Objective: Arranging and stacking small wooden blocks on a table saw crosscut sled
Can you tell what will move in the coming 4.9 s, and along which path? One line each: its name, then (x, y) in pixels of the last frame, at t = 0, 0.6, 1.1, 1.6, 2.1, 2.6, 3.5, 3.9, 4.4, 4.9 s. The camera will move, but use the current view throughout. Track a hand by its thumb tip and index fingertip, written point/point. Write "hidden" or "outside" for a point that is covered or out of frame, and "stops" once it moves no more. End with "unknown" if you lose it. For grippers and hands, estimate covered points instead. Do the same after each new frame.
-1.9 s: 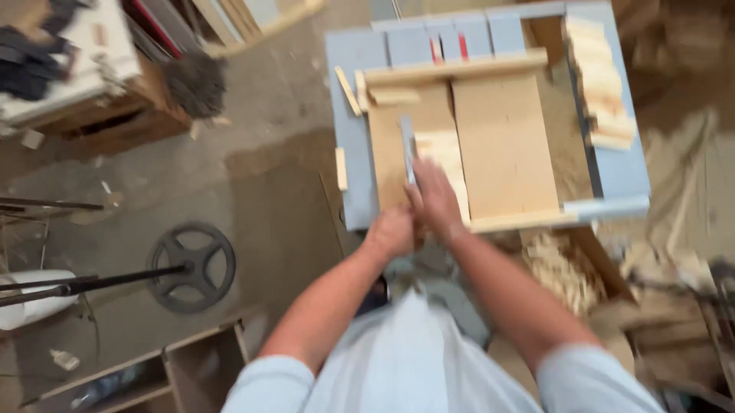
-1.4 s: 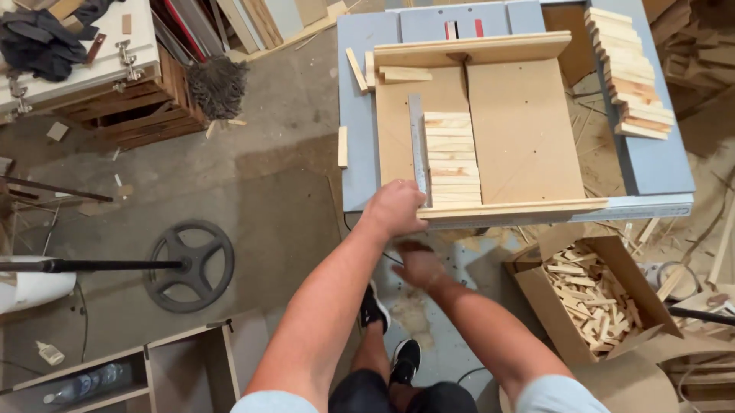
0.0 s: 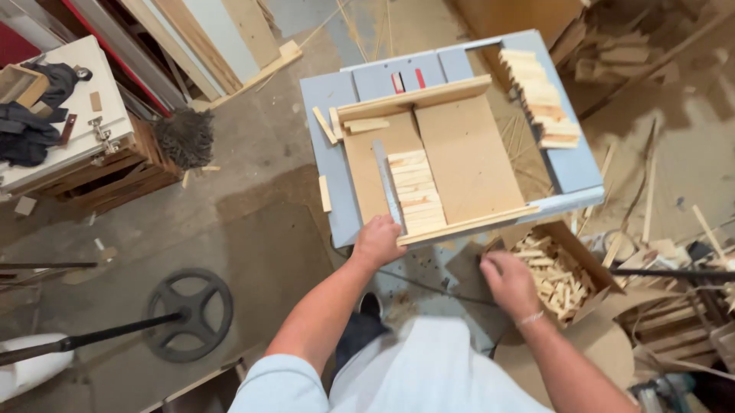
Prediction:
bunch of pale wooden blocks: (409, 168) (409, 168) (409, 168) (409, 168) (409, 168) (409, 168) (412, 171) (411, 168) (409, 169) (373, 171)
left hand: (409, 248)/(395, 237) (410, 249)/(393, 237) (427, 244)/(411, 229) (417, 223)/(407, 220) (415, 221)/(409, 219) (406, 181)/(400, 157) (401, 185)/(397, 158) (401, 186)/(402, 154) (397, 188)/(405, 153) (375, 196)/(364, 163)
right hand: (483, 264)/(484, 257) (464, 214)/(457, 221) (466, 208)/(458, 214) (459, 208)/(451, 212) (455, 210)/(449, 213) (451, 213)/(450, 216) (450, 204)/(451, 207) (450, 204)/(452, 207) (450, 206)/(453, 209) (421, 214)/(401, 209)

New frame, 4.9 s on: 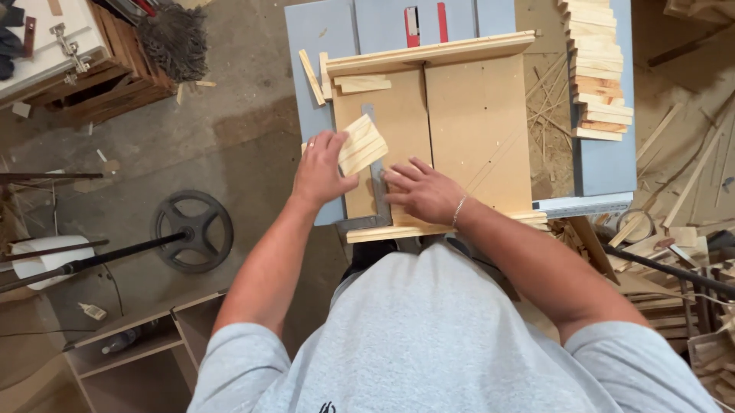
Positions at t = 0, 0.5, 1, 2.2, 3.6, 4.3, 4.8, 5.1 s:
bunch of pale wooden blocks: (359, 145) (325, 189) (333, 194) (384, 212) outside outside outside outside
bunch of knotty wooden blocks: (409, 189) (411, 181) (421, 165) (412, 163) outside outside outside outside
left hand: (356, 179)/(347, 138) (331, 221)/(311, 183) (339, 230)/(325, 188) (356, 230)/(380, 201) outside outside outside outside
right hand: (406, 206)/(383, 197) (407, 193)/(394, 183) (419, 192)/(415, 162) (411, 185)/(410, 152) outside outside outside outside

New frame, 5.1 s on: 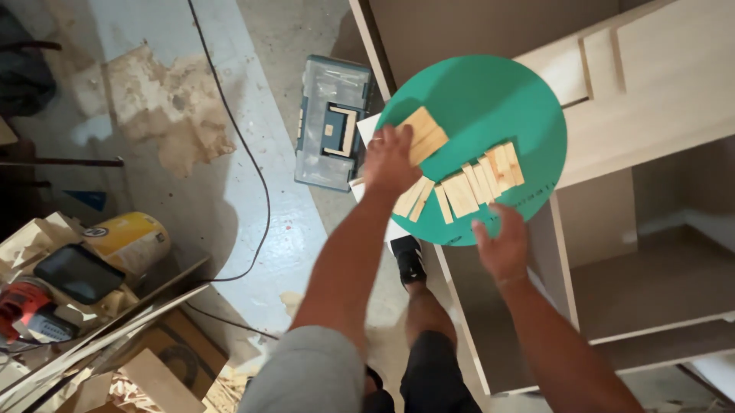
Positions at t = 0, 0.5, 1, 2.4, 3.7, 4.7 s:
bunch of pale wooden blocks: (420, 135) (399, 136) stops
left hand: (417, 170)/(407, 129) (325, 342)/(312, 327) outside outside outside outside
right hand: (475, 221)/(492, 208) (406, 342)/(416, 338) outside/(299, 401) outside outside outside

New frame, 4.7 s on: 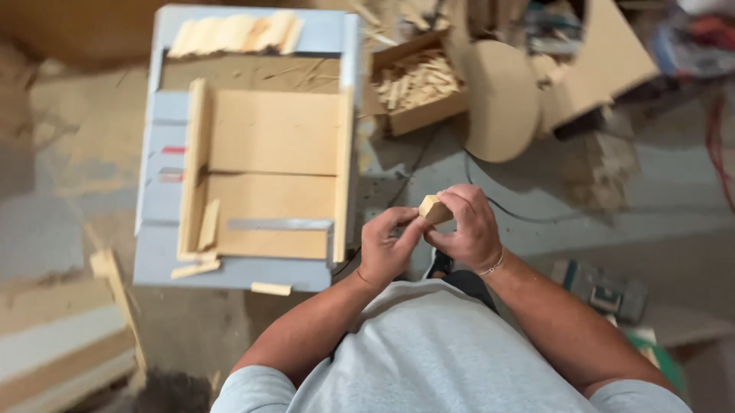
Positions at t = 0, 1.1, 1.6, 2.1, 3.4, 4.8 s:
small bunch of wooden blocks: (435, 209) (687, 381) (678, 389) (723, 400) hidden hidden
right hand: (426, 219)/(439, 195) (629, 379)/(642, 373) (643, 393)/(658, 393) (592, 337)/(594, 342) (412, 89)/(409, 88) (380, 189)/(360, 202)

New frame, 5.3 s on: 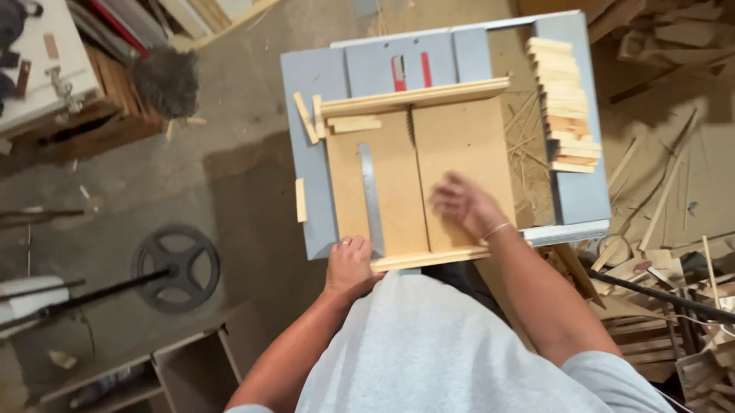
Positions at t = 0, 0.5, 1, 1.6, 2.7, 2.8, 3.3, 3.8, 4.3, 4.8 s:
bunch of four wooden blocks, one red-streaked: (575, 156) (575, 156) (576, 154) (570, 169) (413, 233) (414, 234) (408, 238) stops
right hand: (449, 185)/(445, 181) (468, 215)/(461, 216) (562, 176)/(581, 138) (560, 191)/(566, 157) (440, 227)/(439, 225) (439, 235)/(434, 233) (417, 245)/(414, 243) (429, 244)/(429, 240) (419, 229)/(412, 218) (414, 239)/(415, 234)

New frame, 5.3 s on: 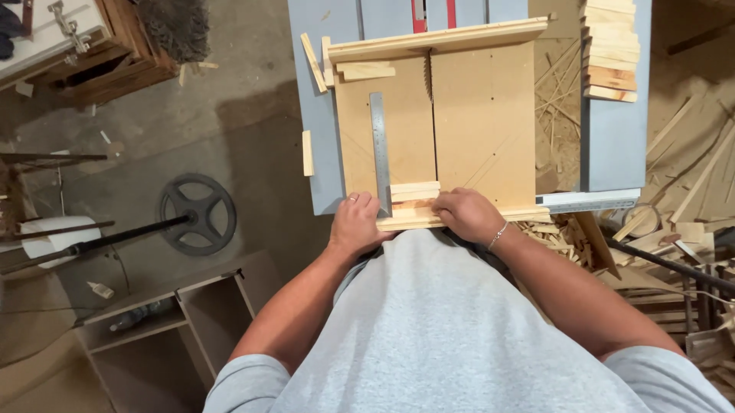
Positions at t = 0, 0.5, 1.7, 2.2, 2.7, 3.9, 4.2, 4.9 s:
bunch of wooden blocks with orange grain: (611, 83) (611, 83) (605, 90) (446, 148) (411, 162) (413, 169) stops
right hand: (436, 213)/(433, 211) (543, 140)/(553, 121) (587, 115)/(606, 77) (445, 174)/(448, 139) (414, 174)/(402, 148) (415, 178)/(408, 157) (441, 160)/(433, 137) (589, 64)/(607, 18)

